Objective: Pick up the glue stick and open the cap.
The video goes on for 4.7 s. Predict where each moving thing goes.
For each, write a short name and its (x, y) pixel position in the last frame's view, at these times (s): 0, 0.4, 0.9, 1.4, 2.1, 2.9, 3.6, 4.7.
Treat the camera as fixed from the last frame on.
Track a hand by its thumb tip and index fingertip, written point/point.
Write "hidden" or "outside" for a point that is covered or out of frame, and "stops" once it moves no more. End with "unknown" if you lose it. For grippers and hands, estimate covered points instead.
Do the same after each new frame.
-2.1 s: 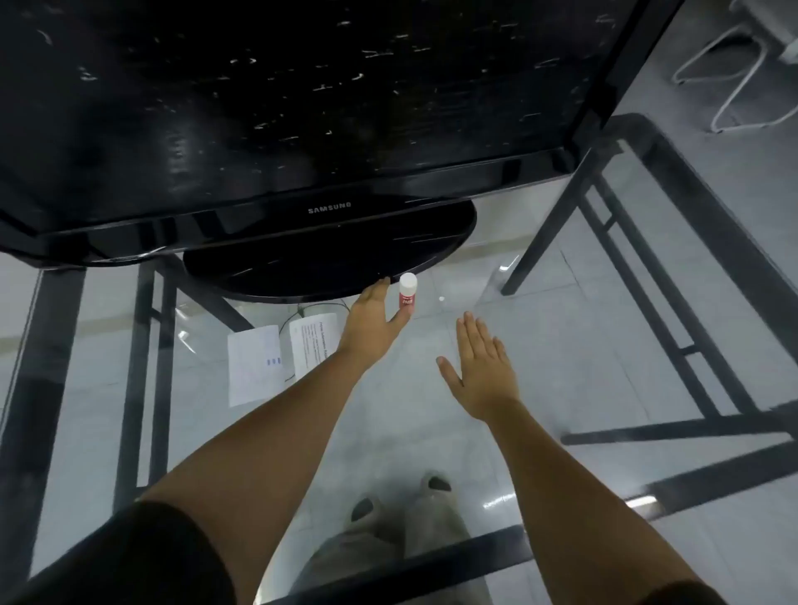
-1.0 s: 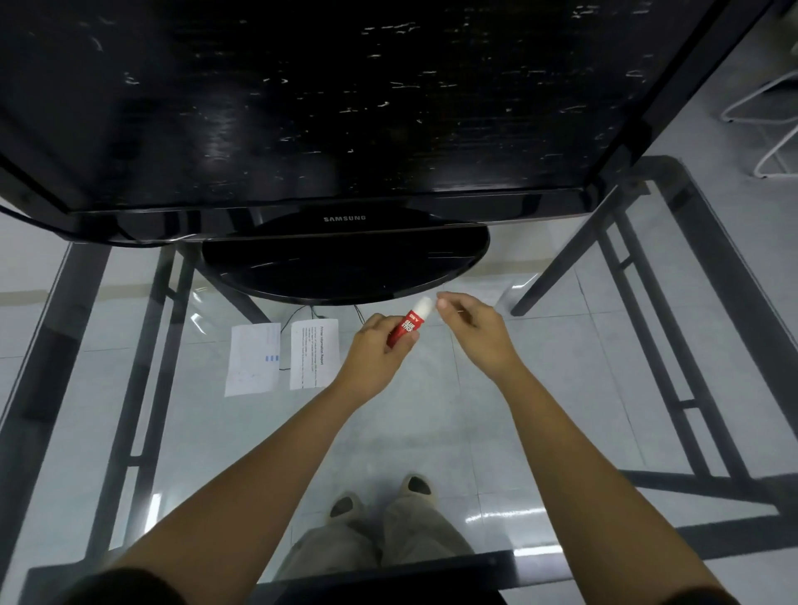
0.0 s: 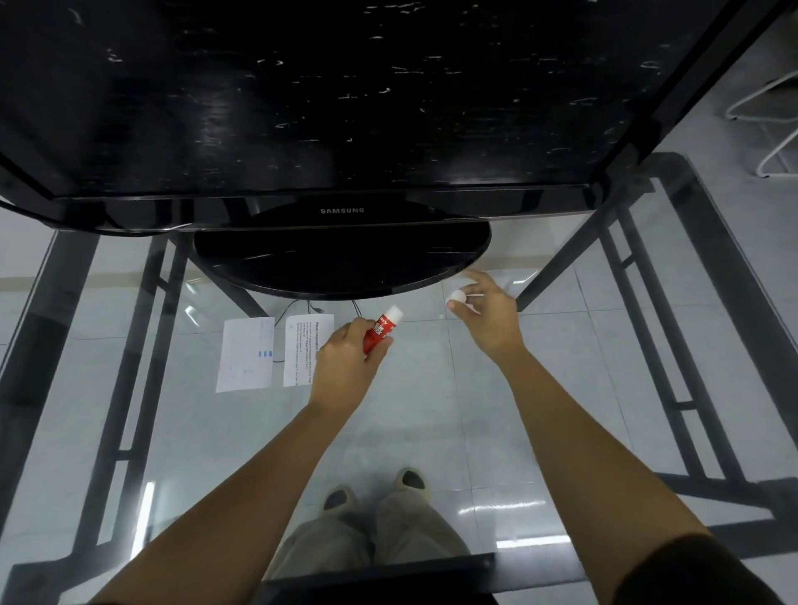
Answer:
red and white glue stick: (379, 331) (363, 325) (370, 322) (389, 323) (390, 336) (385, 325) (380, 322) (369, 312)
small white glue cap: (456, 298) (444, 311) hidden hidden hidden hidden hidden hidden
left hand: (388, 337)/(370, 327) (373, 332)/(356, 319) (386, 331)/(351, 312) (380, 340)/(366, 320) (360, 350)/(368, 350) (367, 359)/(357, 346) (365, 351)/(350, 332) (351, 345)/(336, 323)
right hand: (448, 304)/(460, 275) (439, 324)/(448, 290) (419, 309)/(418, 302) (410, 303)/(401, 314) (391, 315)/(384, 332) (387, 309)/(383, 325) (381, 304)/(378, 318) (364, 295)/(364, 309)

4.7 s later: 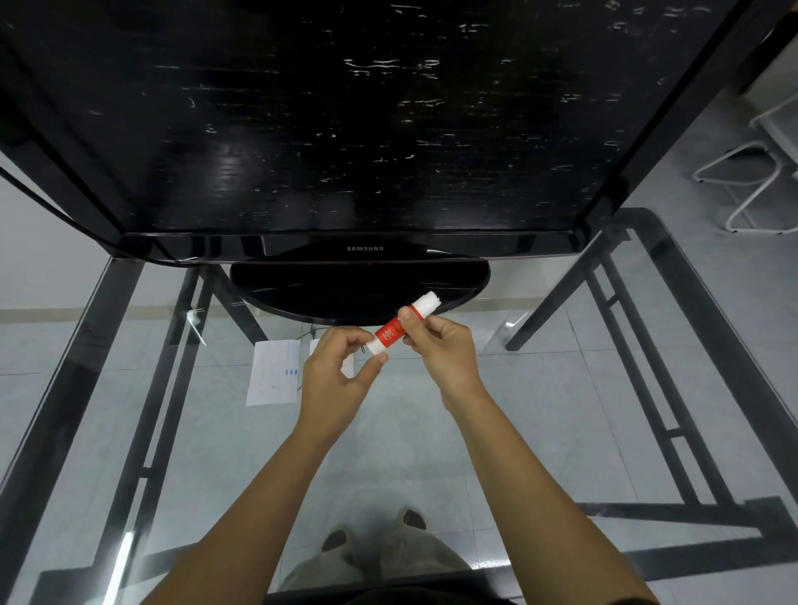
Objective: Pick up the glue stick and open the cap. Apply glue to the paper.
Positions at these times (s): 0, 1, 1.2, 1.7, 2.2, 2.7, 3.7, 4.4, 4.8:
red and white glue stick: (400, 326) (304, 370) (316, 374) (319, 391) (334, 395) (342, 408) (343, 392) (347, 378) (344, 362)
paper with black printed text: (327, 357) (360, 383) (368, 399) stops
left hand: (384, 354)/(373, 334) (294, 397)/(286, 388) (302, 397)/(298, 386) (291, 383)/(295, 373) (347, 408)/(340, 392) (348, 420)/(345, 401) (351, 405)/(348, 387) (355, 392)/(352, 378) (352, 375)/(348, 362)
right hand: (398, 311)/(396, 323) (365, 401)/(371, 365) (372, 415)/(376, 378) (378, 415)/(380, 383) stops

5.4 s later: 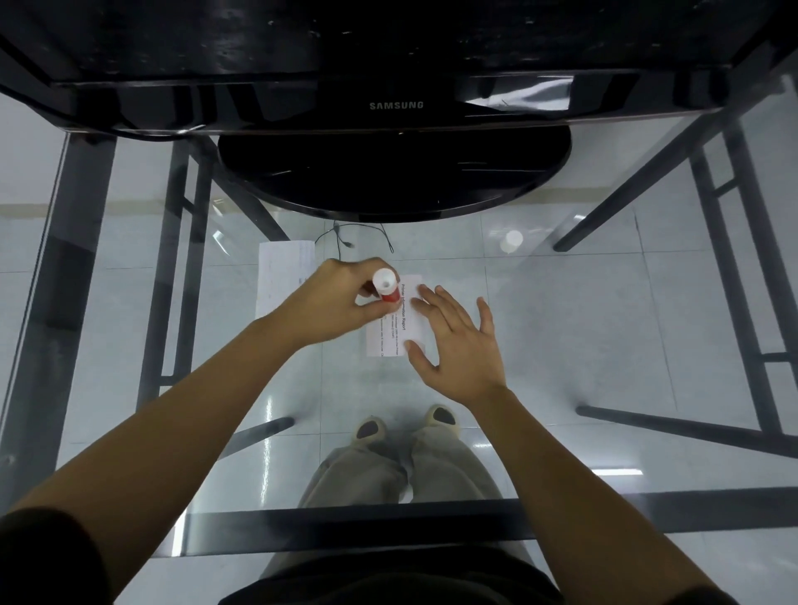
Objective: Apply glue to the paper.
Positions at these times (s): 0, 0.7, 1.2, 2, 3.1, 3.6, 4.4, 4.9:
red and white glue stick: (388, 287) (394, 278) (401, 274) (408, 264) (387, 297) (391, 297) (391, 309) (397, 309)
left hand: (397, 304)/(392, 286) (401, 289)/(394, 271) (409, 289)/(402, 270) (417, 281)/(413, 259) (399, 313)/(394, 292) (396, 313)/(396, 293) (397, 325)/(396, 305) (409, 331)/(408, 309)
right hand: (405, 339)/(417, 296) (406, 339)/(417, 300) (405, 338)/(418, 301) (404, 338)/(416, 302) (403, 339)/(423, 300) (423, 396)/(421, 361) stops

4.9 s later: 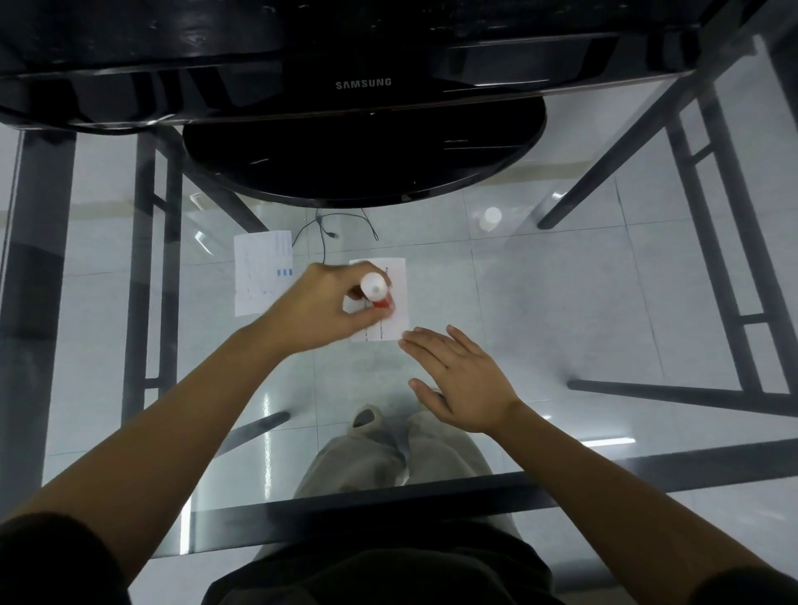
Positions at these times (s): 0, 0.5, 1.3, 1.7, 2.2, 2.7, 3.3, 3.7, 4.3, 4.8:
red and white glue stick: (378, 293) (395, 298) (389, 254) (372, 290) (347, 284) (338, 294) (413, 228) (445, 203) (466, 202) (463, 209)
paper with black printed text: (379, 299) (379, 299) (379, 299) (379, 299) (379, 299) (379, 299) (398, 293) stops
left hand: (391, 315)/(388, 293) (403, 318)/(403, 296) (399, 271)/(395, 253) (382, 307)/(379, 289) (359, 301)/(350, 286) (354, 311)/(345, 292) (410, 225)/(397, 241) (452, 217)/(447, 193) (473, 219)/(464, 192) (437, 231)/(419, 185)
right hand: (409, 378)/(403, 340) (410, 377)/(403, 340) (409, 378)/(403, 341) (410, 376)/(404, 339) (411, 378)/(405, 340) (412, 376)/(406, 340) (424, 333)/(416, 313) (426, 339)/(420, 315) (462, 282)/(490, 243) (460, 283)/(489, 245)

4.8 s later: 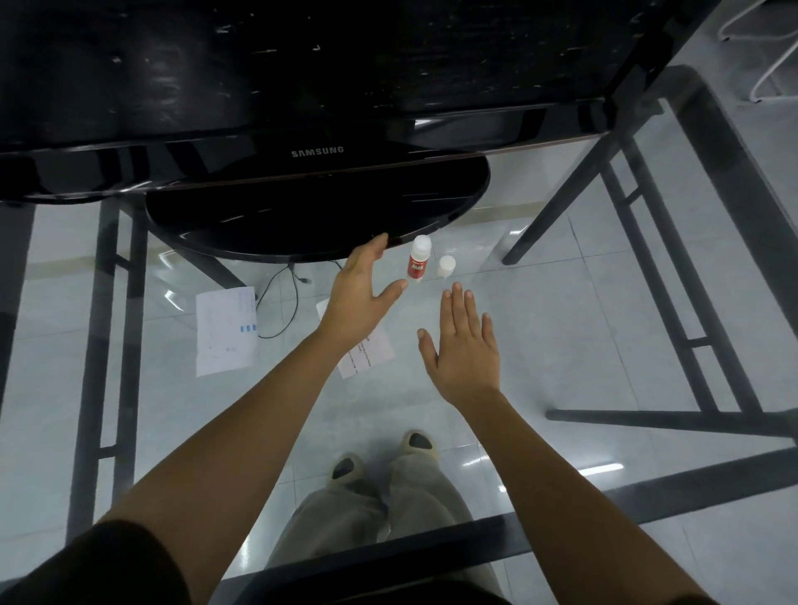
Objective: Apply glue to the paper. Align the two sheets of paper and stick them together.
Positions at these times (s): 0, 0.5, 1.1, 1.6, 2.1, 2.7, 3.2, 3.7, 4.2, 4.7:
paper with black printed text: (358, 339) (356, 333) (389, 334) (401, 325) (341, 354) stops
paper with blue marks: (227, 331) (234, 341) (303, 351) (338, 352) (333, 358) (339, 355) (339, 353) (340, 353) (340, 354) hidden
left hand: (396, 282)/(377, 239) (230, 362)/(229, 338) (296, 376)/(291, 347) (337, 372)/(329, 341) (317, 346)/(316, 344) (310, 340)/(314, 345) (310, 336)/(311, 346) (310, 336)/(310, 344) (312, 337)/(302, 339) (322, 364)/(315, 331)
right hand: (421, 330)/(447, 291) (353, 359)/(386, 319) (386, 364)/(411, 327) (403, 364)/(407, 337) (326, 415)/(342, 354) (361, 340)/(364, 327) (362, 336)/(365, 327) (363, 335)/(364, 325) (359, 338)/(361, 324) (356, 356)/(359, 314)

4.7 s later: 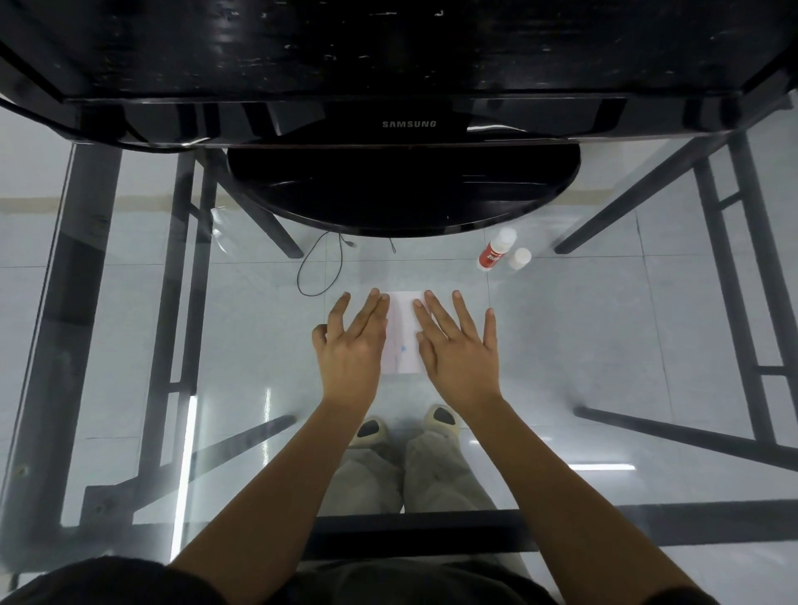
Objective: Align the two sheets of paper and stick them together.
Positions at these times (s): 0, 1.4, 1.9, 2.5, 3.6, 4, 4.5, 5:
left hand: (381, 339)/(377, 306) (369, 404)/(388, 351) (385, 344)/(379, 307) (380, 341)/(373, 301) stops
right hand: (416, 337)/(423, 295) (405, 357)/(420, 295) (404, 356)/(420, 295) (406, 354)/(422, 295) (388, 398)/(396, 348) (387, 398)/(394, 346) (401, 398)/(404, 346) (397, 386)/(398, 336)

